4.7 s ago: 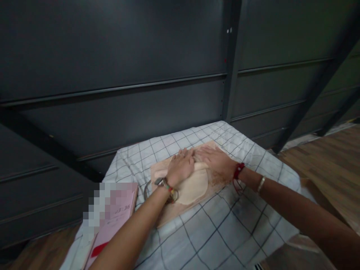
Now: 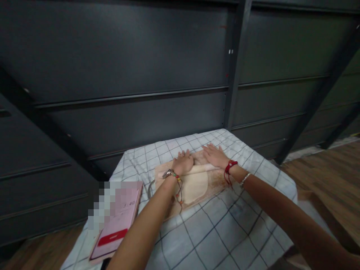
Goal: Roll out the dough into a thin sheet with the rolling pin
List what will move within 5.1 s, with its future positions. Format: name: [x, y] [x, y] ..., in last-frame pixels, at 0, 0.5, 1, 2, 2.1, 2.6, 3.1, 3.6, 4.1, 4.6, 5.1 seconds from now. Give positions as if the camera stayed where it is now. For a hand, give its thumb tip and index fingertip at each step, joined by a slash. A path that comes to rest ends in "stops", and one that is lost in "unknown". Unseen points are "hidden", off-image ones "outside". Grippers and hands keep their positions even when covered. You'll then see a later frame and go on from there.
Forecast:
wooden rolling pin: [199, 169] [200, 172] [197, 165] [194, 182] [193, 182] [198, 167] [196, 166] [196, 166] [194, 163] [201, 174] [187, 169]
left hand: [192, 156]/[193, 150] [195, 165]/[194, 157] [189, 152]/[188, 149] [178, 174]/[176, 163] [174, 174]/[173, 164] [186, 163]/[186, 154] [189, 161]/[188, 154] [189, 160]/[188, 153] [187, 153]/[183, 148] [190, 171]/[189, 161] [175, 166]/[172, 155]
right hand: [203, 154]/[199, 149] [206, 165]/[200, 159] [202, 150]/[201, 151] [212, 182]/[211, 176] [212, 180]/[210, 172] [208, 166]/[205, 161] [203, 162]/[197, 160] [202, 161]/[198, 159] [198, 152]/[196, 151] [209, 178]/[209, 173] [193, 173]/[193, 167]

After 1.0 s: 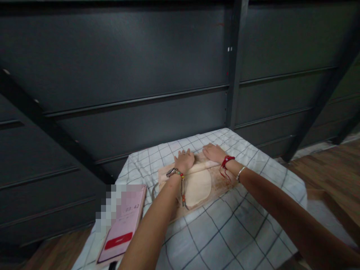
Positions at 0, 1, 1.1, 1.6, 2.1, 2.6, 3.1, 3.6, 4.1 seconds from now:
wooden rolling pin: [200, 167] [197, 184] [196, 184] [201, 169] [199, 167] [199, 167] [197, 164] [204, 176] [189, 171]
left hand: [192, 153]/[190, 151] [180, 177]/[178, 166] [177, 177]/[175, 166] [189, 165]/[188, 155] [192, 162]/[190, 156] [191, 161]/[190, 155] [190, 155]/[186, 149] [193, 174]/[192, 163] [177, 168]/[175, 158]
right hand: [204, 151]/[204, 151] [215, 184]/[214, 178] [216, 181]/[213, 174] [211, 168]/[208, 162] [206, 163]/[200, 161] [205, 162]/[201, 161] [200, 153]/[198, 152] [212, 179]/[212, 175] [196, 175]/[196, 169]

